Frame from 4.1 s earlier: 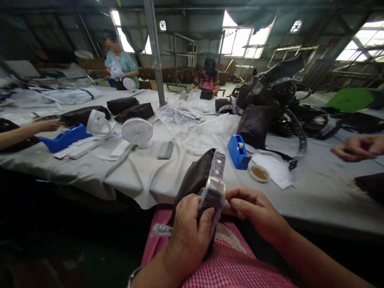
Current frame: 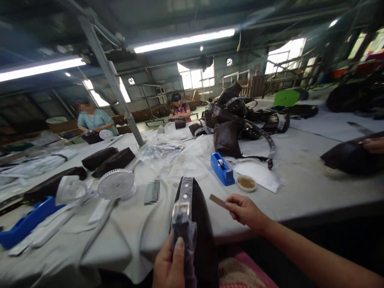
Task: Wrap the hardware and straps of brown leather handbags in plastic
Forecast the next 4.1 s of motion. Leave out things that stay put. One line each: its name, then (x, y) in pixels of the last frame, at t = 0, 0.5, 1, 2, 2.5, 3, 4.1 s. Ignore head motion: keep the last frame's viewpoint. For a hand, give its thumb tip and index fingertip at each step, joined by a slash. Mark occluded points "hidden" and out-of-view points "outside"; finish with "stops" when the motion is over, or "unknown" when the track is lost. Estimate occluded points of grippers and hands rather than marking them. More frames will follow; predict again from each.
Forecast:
brown leather handbag with studded strap: (193, 224) (197, 226) (187, 233) (180, 235) (173, 236) (178, 235) (182, 239)
single cardboard strip: (219, 202) (205, 237) (202, 243) (207, 249) hidden hidden hidden
left hand: (182, 237)/(184, 229) (185, 235)/(181, 224) (191, 245)/(172, 224) (193, 248)/(194, 236) (200, 265)/(202, 253) (209, 260)/(213, 261) (216, 269)/(219, 267)
right hand: (225, 203)/(225, 208) (211, 239)/(213, 242) (202, 251)/(198, 251) (215, 259)/(203, 255) unknown

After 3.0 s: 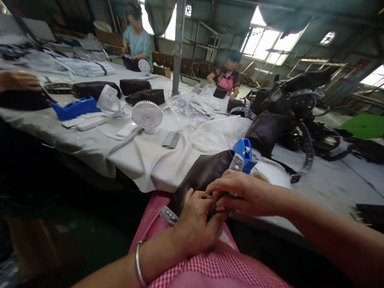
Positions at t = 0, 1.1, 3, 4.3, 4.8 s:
brown leather handbag with studded strap: (203, 180) (202, 185) (204, 184) (219, 173) (218, 175)
single cardboard strip: hidden hidden hidden (219, 201) (227, 203)
left hand: (224, 211)/(225, 214) (227, 221)/(230, 221) (221, 212)/(229, 218) (217, 207)/(220, 203) (224, 208)/(226, 211)
right hand: (218, 203)/(210, 203) (216, 213)/(212, 217) unknown

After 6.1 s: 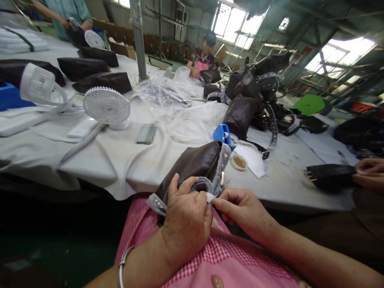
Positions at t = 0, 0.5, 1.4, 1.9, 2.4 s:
single cardboard strip: (210, 198) (213, 195) (200, 187) (192, 185) (192, 185)
left hand: (209, 204)/(207, 209) (211, 203)/(211, 210) (198, 193)/(200, 190) (189, 189)/(191, 182) unknown
right hand: (212, 200)/(222, 214) (211, 197)/(224, 208) (202, 190)/(212, 199) (198, 190)/(197, 194) (198, 194)/(193, 195)

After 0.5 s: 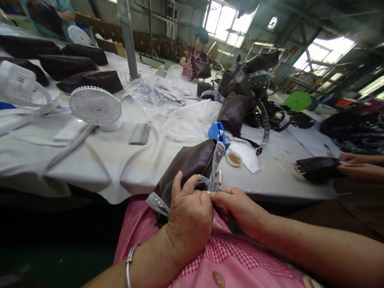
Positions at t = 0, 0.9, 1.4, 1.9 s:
single cardboard strip: (210, 194) (197, 186) (189, 184) (189, 184)
left hand: (208, 201)/(208, 208) (195, 192)/(197, 189) (186, 188)/(187, 182) unknown
right hand: (208, 195)/(221, 206) (199, 189)/(209, 197) (195, 189)/(194, 193) (195, 193)/(190, 194)

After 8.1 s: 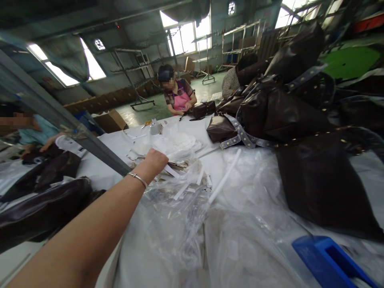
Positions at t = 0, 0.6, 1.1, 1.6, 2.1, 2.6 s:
bunch of cardboard strips: (171, 169) (238, 219) outside outside outside outside

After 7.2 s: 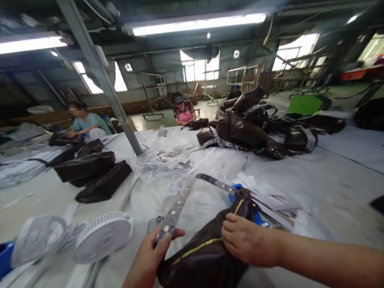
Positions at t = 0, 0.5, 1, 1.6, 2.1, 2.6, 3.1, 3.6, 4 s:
brown leather handbag with studded strap: (207, 252) outside outside hidden hidden hidden hidden hidden hidden
right hand: (225, 247)/(230, 247) outside/(211, 266) (310, 196)/(305, 189) unknown

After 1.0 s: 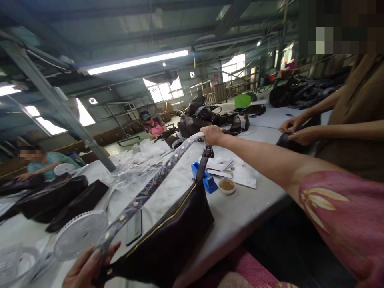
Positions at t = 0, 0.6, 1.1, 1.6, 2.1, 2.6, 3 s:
brown leather handbag with studded strap: (168, 238) (173, 245) (159, 263) (146, 272) (146, 261) (151, 252) (150, 252)
right hand: (196, 139)/(198, 137) (208, 161)/(214, 163) (168, 192)/(178, 203) (160, 221)/(165, 226) (165, 198)/(176, 205) (179, 198)/(184, 215) (168, 196)/(171, 188)

